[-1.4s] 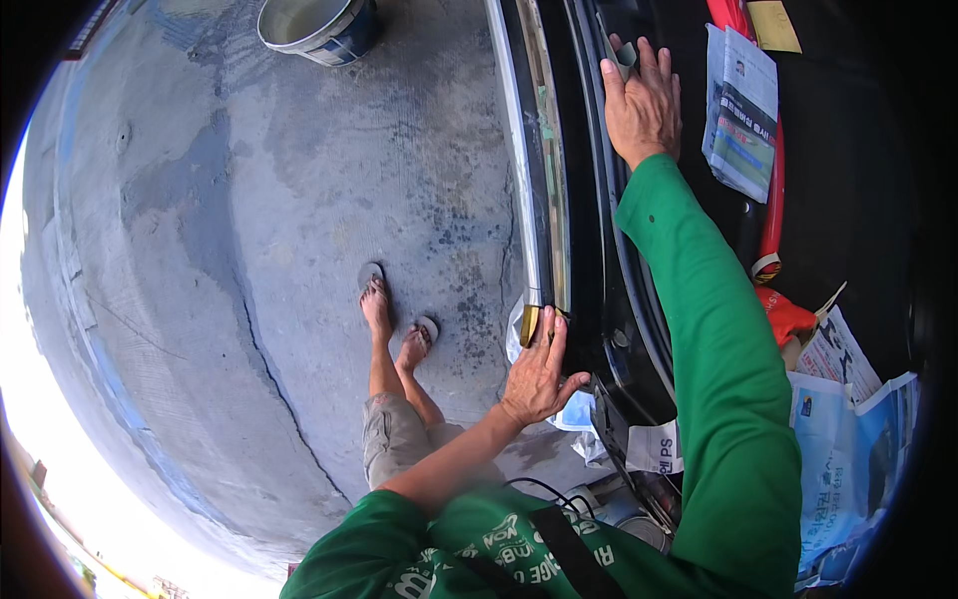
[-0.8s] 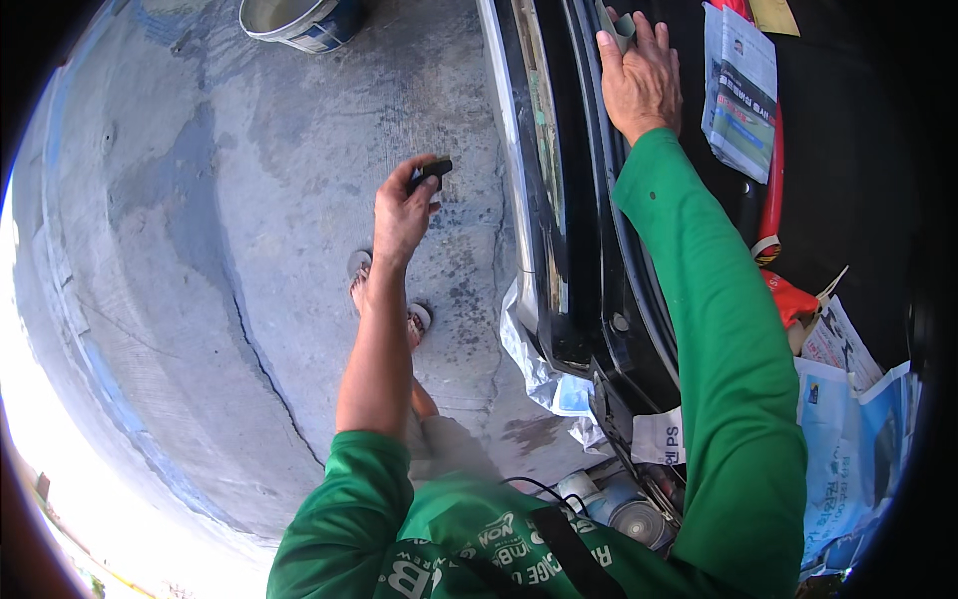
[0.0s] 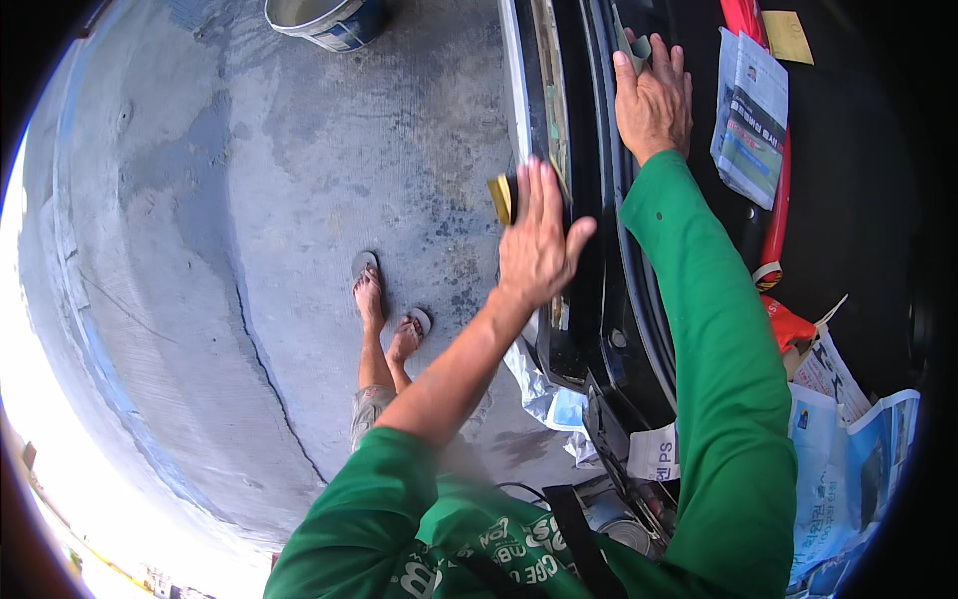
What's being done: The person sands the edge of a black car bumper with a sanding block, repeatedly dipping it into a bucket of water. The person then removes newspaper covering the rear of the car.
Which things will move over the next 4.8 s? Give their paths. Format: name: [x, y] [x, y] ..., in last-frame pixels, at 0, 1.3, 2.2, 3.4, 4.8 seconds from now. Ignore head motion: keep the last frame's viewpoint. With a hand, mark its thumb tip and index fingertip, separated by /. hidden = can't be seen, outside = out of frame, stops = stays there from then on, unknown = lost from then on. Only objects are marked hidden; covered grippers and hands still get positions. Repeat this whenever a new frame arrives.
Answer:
black and yellow sanding block: [512, 198] [523, 331] [517, 302] [529, 295] [520, 212]
folded gray-green sandpaper: [635, 46] hidden [629, 49] [638, 54] [647, 87]
left hand: [594, 222]/[541, 166] [589, 365]/[548, 308] [588, 336]/[543, 279] [598, 331]/[551, 271] [597, 233]/[535, 180]

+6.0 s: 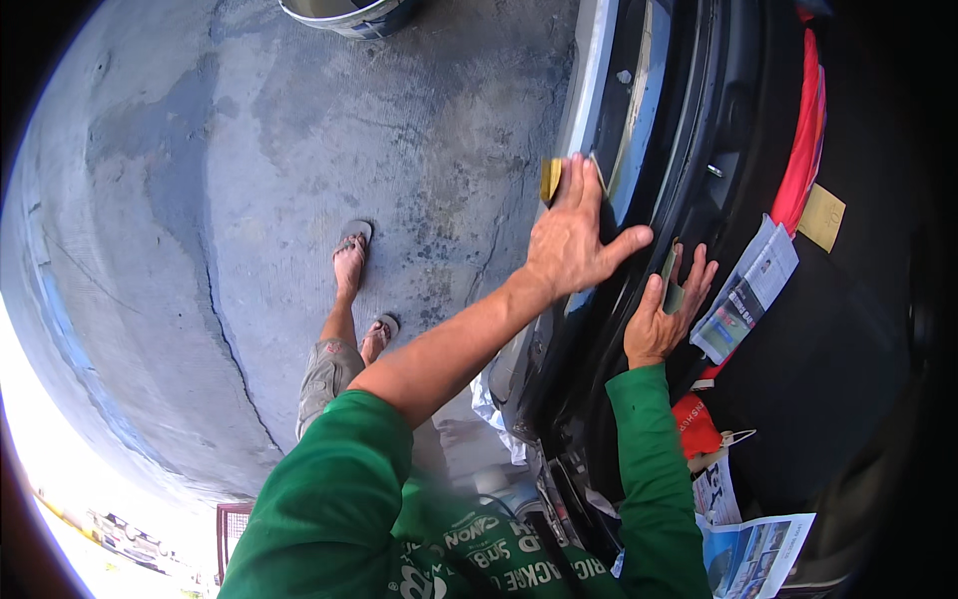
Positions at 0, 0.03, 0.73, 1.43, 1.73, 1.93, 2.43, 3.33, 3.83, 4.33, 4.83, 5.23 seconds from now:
black and yellow sanding block: [558, 180] [553, 181] [513, 338] [574, 159] [531, 250] [560, 166] [563, 187] [587, 75] [590, 56] [572, 114] [553, 185] [575, 164]
folded gray-green sandpaper: [672, 288] [672, 285] [672, 289] [662, 285] [652, 293] [675, 281] outside outside outside outside hidden hidden
left hand: [632, 270]/[573, 189] [640, 245]/[577, 164] [585, 379]/[534, 312] [668, 218]/[594, 131] [600, 279]/[550, 217] [641, 213]/[581, 143] [642, 250]/[581, 169] [676, 131]/[604, 59] [683, 108]/[606, 39] [655, 172]/[593, 95] [631, 253]/[575, 161] [657, 236]/[600, 140]
right hand: [652, 276]/[680, 245] [649, 275]/[679, 244] [654, 278]/[678, 245] [647, 273]/[672, 238] [640, 281]/[661, 247] [666, 286]/[685, 250] outside outside outside outside outside outside

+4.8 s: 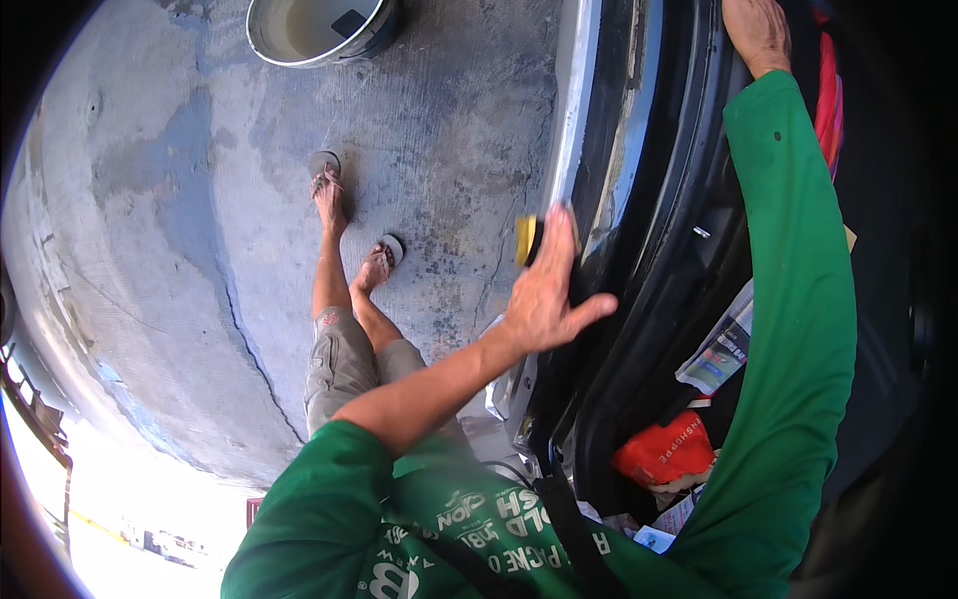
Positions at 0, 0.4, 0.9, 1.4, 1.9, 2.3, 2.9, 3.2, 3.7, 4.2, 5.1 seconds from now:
black and yellow sanding block: [534, 240] [554, 221] [592, 162] [586, 81] [379, 16] [325, 62] [394, 20] [380, 2] outside [318, 66] [599, 165]
folded gray-green sandpaper: hidden hidden hidden hidden [758, 2] [841, 178] outside outside [578, 27] [602, 118] [585, 94]
left hand: [612, 307]/[558, 212] [638, 294]/[582, 193] [670, 250]/[633, 151] [660, 169]/[634, 72] [378, 15]/[387, 0] [319, 54]/[328, 53] outside [712, 248]/[694, 237] outside [322, 61]/[323, 63] [599, 164]/[603, 171]
right hand: outside outside outside outside [757, 7]/outside [841, 232]/[858, 198] outside [543, 240]/[572, 201] [576, 50]/[604, 15] [599, 120]/[608, 82] [578, 131]/[620, 83]

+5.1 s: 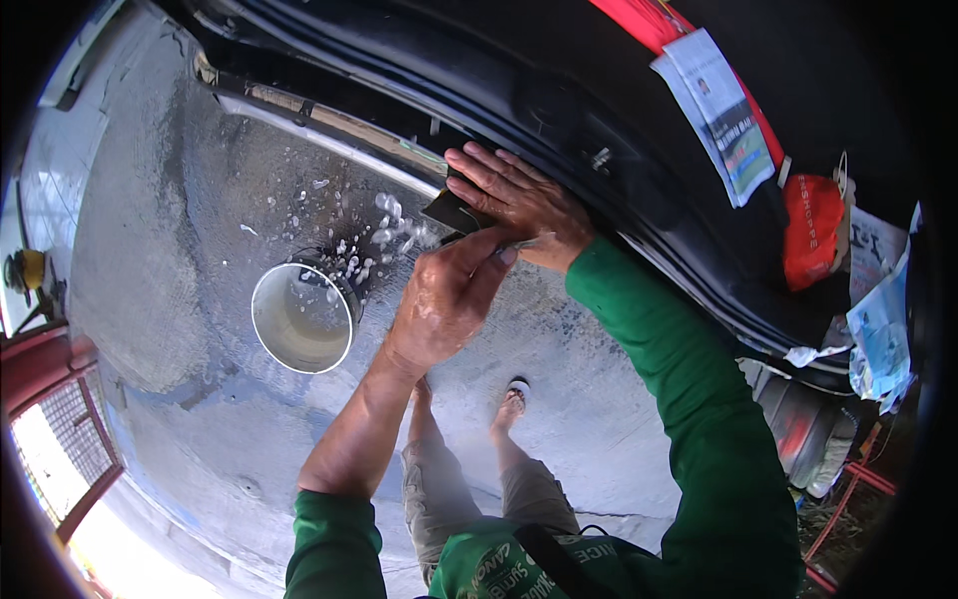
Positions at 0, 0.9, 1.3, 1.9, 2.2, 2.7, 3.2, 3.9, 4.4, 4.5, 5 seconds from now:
black and yellow sanding block: [509, 247] [603, 261] [653, 302] [324, 274] [358, 423] [324, 207] [315, 145] [495, 252] [496, 254] [571, 300] [565, 296]
folded gray-green sandpaper: [455, 213] [687, 353] [681, 348] [483, 242] [281, 136] [313, 55] [294, 69] [300, 68] [298, 63] stops
left hand: [506, 253]/[516, 240] [607, 278]/[633, 258] [645, 307]/[668, 291] [326, 276]/[294, 237] [353, 419]/[344, 410] [352, 184]/[343, 164] [382, 81]/[318, 88] [573, 213]/[493, 209] [564, 210]/[489, 212] [642, 265]/[566, 254] [633, 254]/[550, 252]
right hand: [485, 226]/[452, 182] [700, 345]/[688, 335] [695, 343]/[682, 333] [499, 254]/[470, 216] [301, 139]/[316, 120] [320, 59]/[299, 48] [302, 73]/[283, 60] [308, 74]/[287, 62] [308, 67]/[286, 57] [319, 61]/[296, 51] [313, 64]/[292, 43]

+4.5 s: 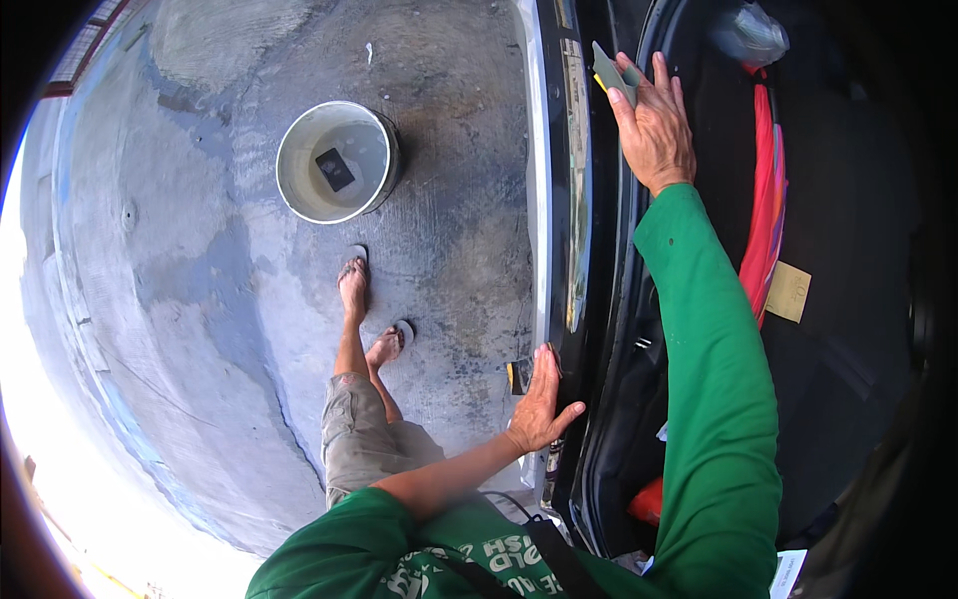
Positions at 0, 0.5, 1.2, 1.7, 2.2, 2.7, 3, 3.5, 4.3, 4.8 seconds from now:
black and yellow sanding block: [522, 376] [523, 371] [537, 306] [533, 313] [535, 358] [540, 371] [538, 173] [522, 133] [525, 388] [524, 361]
left hand: [583, 405]/[549, 349] [587, 394]/[545, 338] [606, 352]/[577, 289] [571, 357]/[575, 308] [557, 402]/[572, 370] [565, 412]/[582, 383] [601, 205]/[579, 148] [592, 133]/[543, 93] [576, 424]/[546, 369] [584, 399]/[544, 339]

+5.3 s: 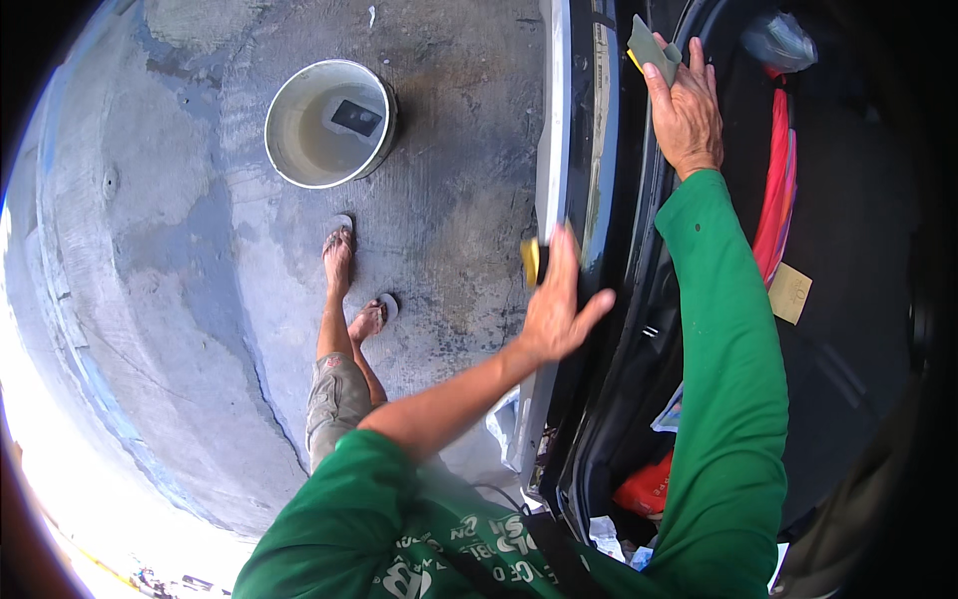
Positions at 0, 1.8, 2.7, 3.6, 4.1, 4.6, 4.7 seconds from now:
black and yellow sanding block: [540, 262] outside [721, 79] [724, 102] [724, 102] hidden hidden
folded gray-green sandpaper: [653, 51] [648, 86] [490, 198] [451, 109] [389, 68] [343, 149] [350, 156]
left hand: [610, 301]/[560, 235] [613, 25]/outside [714, 88]/[764, 96] [398, 123]/[407, 109] [368, 56]/[375, 52] [347, 141]/[347, 141] [353, 153]/[351, 153]
right hand: [647, 66]/[655, 33] [641, 96]/[651, 58] [489, 200]/[478, 202] [469, 133]/[471, 109] [499, 49]/outside [699, 35]/[774, 40] [716, 32]/[777, 36]

